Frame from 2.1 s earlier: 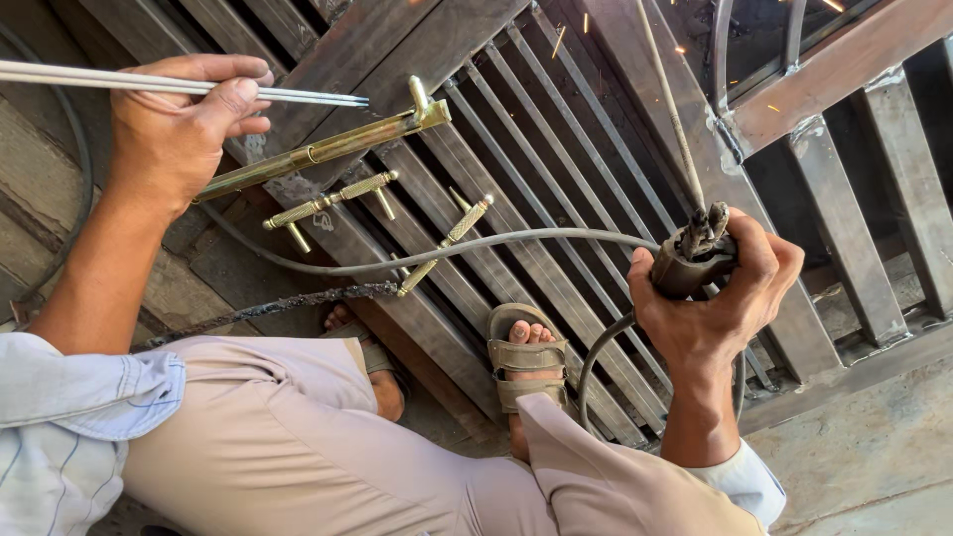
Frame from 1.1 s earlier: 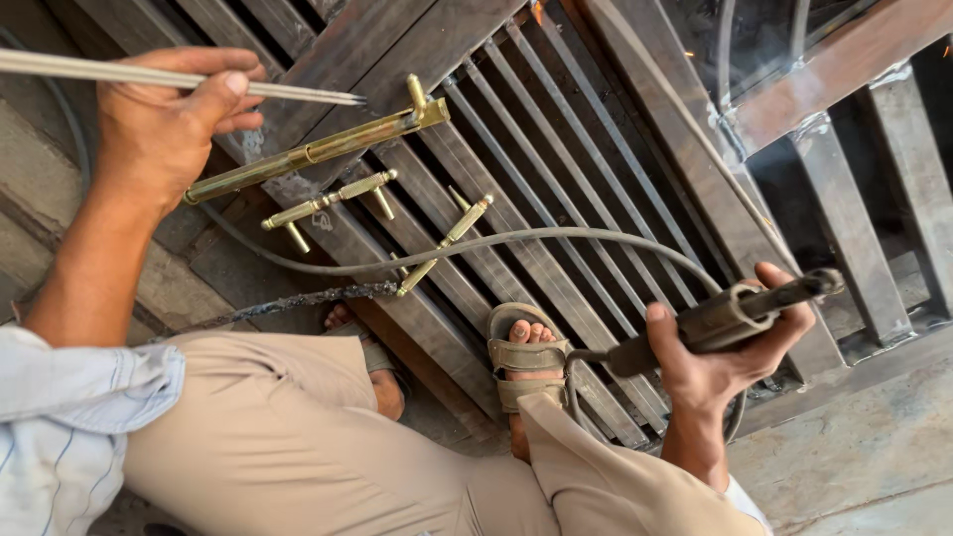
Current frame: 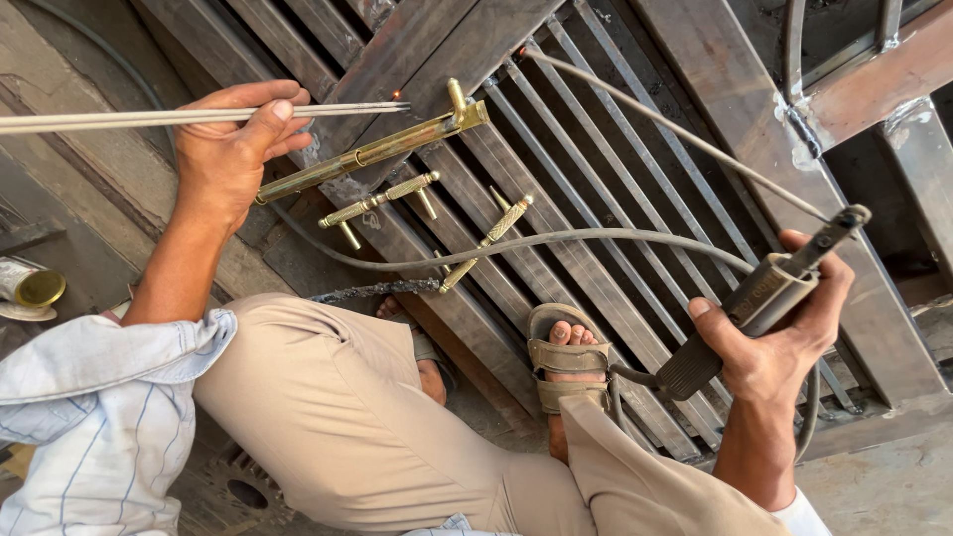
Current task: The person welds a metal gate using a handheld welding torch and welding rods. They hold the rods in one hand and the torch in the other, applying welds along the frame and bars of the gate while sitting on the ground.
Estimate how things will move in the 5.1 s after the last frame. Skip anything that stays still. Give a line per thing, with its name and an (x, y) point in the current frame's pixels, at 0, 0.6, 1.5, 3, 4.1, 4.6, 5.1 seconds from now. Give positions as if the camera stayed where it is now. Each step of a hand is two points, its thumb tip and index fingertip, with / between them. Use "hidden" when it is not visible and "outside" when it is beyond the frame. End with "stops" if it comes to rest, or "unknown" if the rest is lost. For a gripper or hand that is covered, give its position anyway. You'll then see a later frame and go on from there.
black welding torch (electrode holder): (756, 307) (744, 283) (761, 282) (781, 253) (805, 247) (792, 234) (799, 229)
bunch of gray welding rods: (194, 116) (197, 113) (202, 110) (197, 106) (190, 102) stops
left hand: (285, 103)/(289, 88) (282, 102)/(285, 85) (279, 99)/(282, 83) (279, 97)/(278, 79) (274, 93)/(274, 76) stops
right hand: (705, 305)/(785, 251) (692, 286)/(768, 228) (710, 286)/(776, 222) (724, 260)/(795, 190) (750, 251)/(827, 185) (738, 239)/(810, 180) (745, 234)/(813, 176)

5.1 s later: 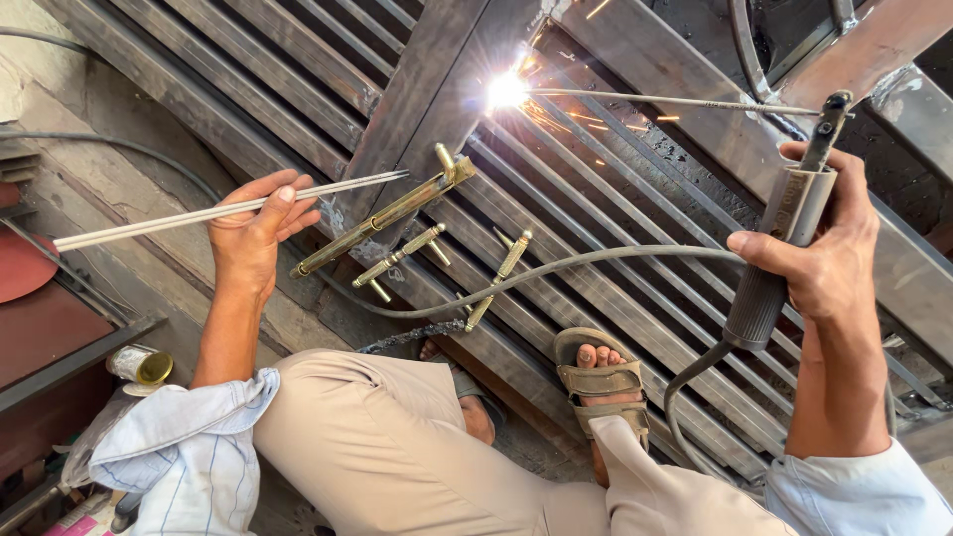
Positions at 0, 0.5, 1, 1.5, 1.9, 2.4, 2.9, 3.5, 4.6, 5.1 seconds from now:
black welding torch (electrode holder): (788, 226) (785, 225) (785, 221) (797, 214) (797, 207) (797, 209) (816, 213) (793, 196) (805, 182) (810, 174)
right hand: (732, 239)/(792, 171) (730, 240)/(786, 165) (729, 238)/(790, 155) (743, 233)/(794, 153) (740, 226)/(798, 136) (742, 230)/(813, 136) (758, 225)/(835, 129) (740, 211)/(809, 116) (749, 202)/(818, 100) (755, 198)/(819, 99)

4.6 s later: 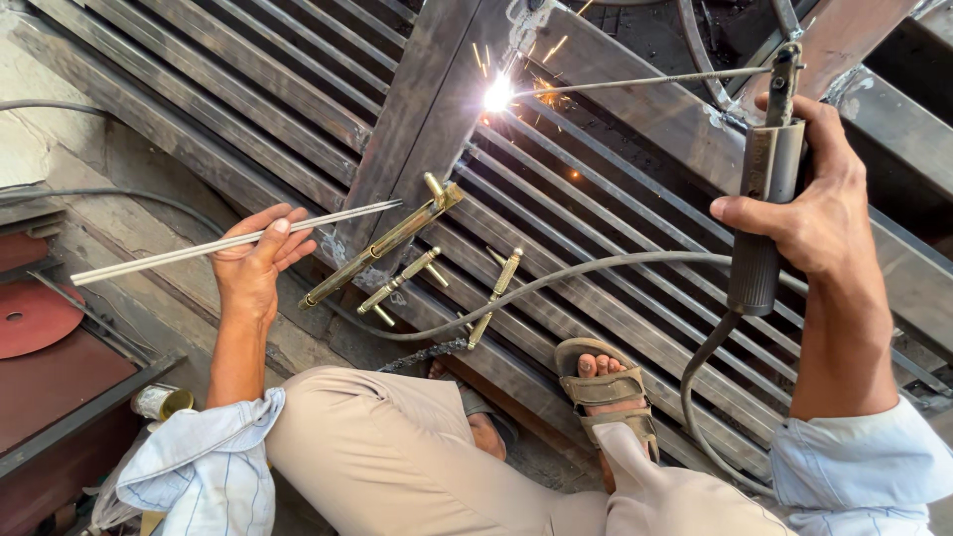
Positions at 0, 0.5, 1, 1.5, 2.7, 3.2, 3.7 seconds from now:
black welding torch (electrode holder): (767, 185) (773, 177) (774, 174) (765, 178) (770, 171) (769, 168) (772, 163)
right hand: (716, 208)/(770, 108) (724, 203)/(774, 106) (723, 201)/(773, 105) (713, 206)/(767, 101) (718, 193)/(784, 93) (717, 190)/(782, 91) (726, 188)/(782, 89)

